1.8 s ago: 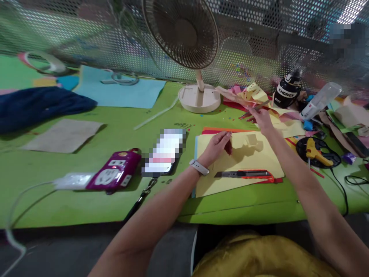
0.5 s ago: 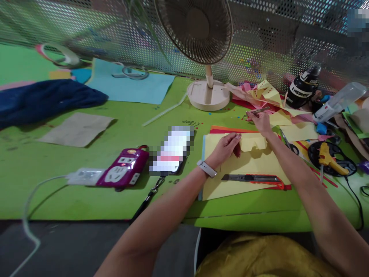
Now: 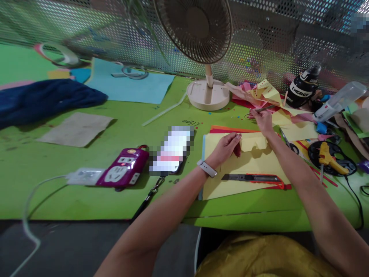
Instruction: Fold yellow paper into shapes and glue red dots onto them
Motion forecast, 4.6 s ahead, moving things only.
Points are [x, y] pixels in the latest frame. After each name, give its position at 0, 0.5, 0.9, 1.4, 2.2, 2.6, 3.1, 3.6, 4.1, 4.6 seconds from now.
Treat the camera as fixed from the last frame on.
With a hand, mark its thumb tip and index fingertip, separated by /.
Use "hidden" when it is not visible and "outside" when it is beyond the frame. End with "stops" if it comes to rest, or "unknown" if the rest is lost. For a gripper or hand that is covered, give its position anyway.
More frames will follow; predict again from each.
metal tweezers: [261, 110] [277, 116] [272, 144] [271, 146] [270, 146] [270, 146] [274, 143] stops
right hand: [249, 107]/[249, 112] [256, 116]/[255, 119] [255, 142]/[250, 142] [254, 144]/[248, 144] [253, 144]/[249, 145] [253, 145]/[249, 145] [255, 142]/[252, 141] stops

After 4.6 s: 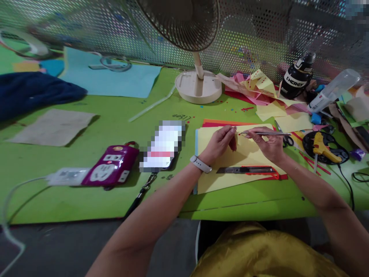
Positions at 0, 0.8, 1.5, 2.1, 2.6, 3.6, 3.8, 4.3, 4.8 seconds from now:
metal tweezers: [265, 134] [266, 134] [266, 133] [267, 132] [265, 133] [274, 126] [256, 136] [257, 139] [255, 140]
left hand: [239, 127]/[234, 141] [244, 136]/[236, 135] [244, 136]/[236, 136] [244, 137]/[236, 137] [244, 137]/[236, 138] [244, 144]/[234, 137] [245, 146]/[236, 139] [244, 150]/[239, 141] [245, 150]/[239, 142]
right hand: [248, 134]/[244, 134] [249, 134]/[244, 135] [247, 134]/[244, 135] [249, 134]/[245, 134] [247, 135]/[244, 136] [258, 121]/[253, 116] [246, 131]/[240, 129] [242, 139]/[242, 141] [242, 142]/[242, 142]

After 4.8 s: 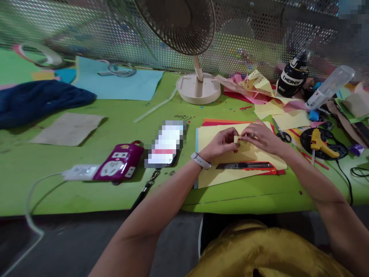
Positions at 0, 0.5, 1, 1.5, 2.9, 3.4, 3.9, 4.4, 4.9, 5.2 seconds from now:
metal tweezers: [253, 137] [253, 136] [262, 131] [264, 124] [253, 101] [249, 104] [246, 107] [251, 103] [247, 105] [250, 104]
folded yellow paper shape: [239, 139] [239, 139] [244, 136] [246, 131] stops
left hand: [243, 146]/[237, 139] [242, 146]/[237, 139] [238, 137]/[235, 124] [245, 136]/[241, 142] [243, 134]/[238, 140] stops
right hand: [239, 139]/[240, 139] [242, 138]/[241, 140] [247, 130]/[248, 135] [253, 121]/[249, 123] [241, 108]/[243, 109] [238, 108]/[238, 108] [237, 109]/[235, 109] [240, 106]/[239, 106] [238, 109]/[236, 109] [239, 106]/[239, 108]

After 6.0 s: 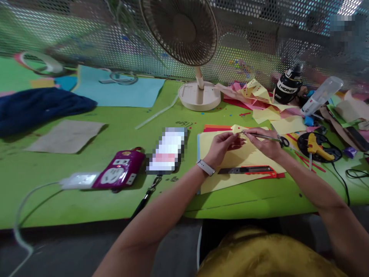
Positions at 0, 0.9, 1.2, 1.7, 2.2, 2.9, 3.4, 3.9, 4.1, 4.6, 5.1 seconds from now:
metal tweezers: [261, 136] [280, 151] [274, 152] [279, 154] stops
yellow hot glue gun: [315, 148] [315, 148] [315, 148] [313, 148] [319, 143] [296, 132] [262, 138] stops
left hand: [240, 134]/[238, 138] [235, 129]/[232, 133] [234, 130]/[232, 133] [234, 131]/[230, 133] [235, 132]/[231, 135] [238, 132]/[237, 137] [240, 133]/[238, 137] stops
right hand: [246, 135]/[242, 133] [264, 146]/[259, 144] [271, 148]/[257, 148] [322, 159]/[316, 147] [322, 152]/[319, 142] [283, 140]/[283, 137] [251, 148]/[255, 148] stops

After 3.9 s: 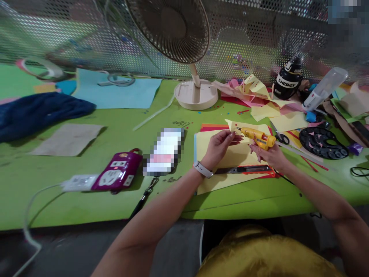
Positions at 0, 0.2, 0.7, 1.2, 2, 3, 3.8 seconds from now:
yellow hot glue gun: [258, 137] [258, 137] [258, 137] [258, 137] [258, 138] [258, 138] [269, 135]
right hand: [247, 149]/[252, 147] [247, 149]/[253, 147] [247, 149]/[252, 148] [247, 149]/[252, 149] [248, 148]/[252, 151] [248, 147]/[253, 150] [260, 141]/[263, 142]

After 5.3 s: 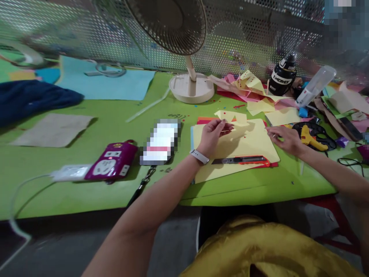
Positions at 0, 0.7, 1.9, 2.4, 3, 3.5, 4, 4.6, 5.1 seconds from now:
metal tweezers: [273, 133] [275, 129] [264, 132] [269, 130] [273, 131] [272, 131] stops
folded yellow paper shape: [231, 119] [232, 119] [233, 121] [234, 121] [246, 128] stops
left hand: [227, 119]/[226, 124] [228, 120]/[227, 125] [229, 121]/[228, 126] [231, 122]/[229, 127] [245, 134]/[241, 139] stops
right hand: [270, 136]/[266, 135] [264, 132]/[264, 133] [251, 133]/[254, 132] [255, 131]/[257, 129] [260, 130]/[261, 128] stops

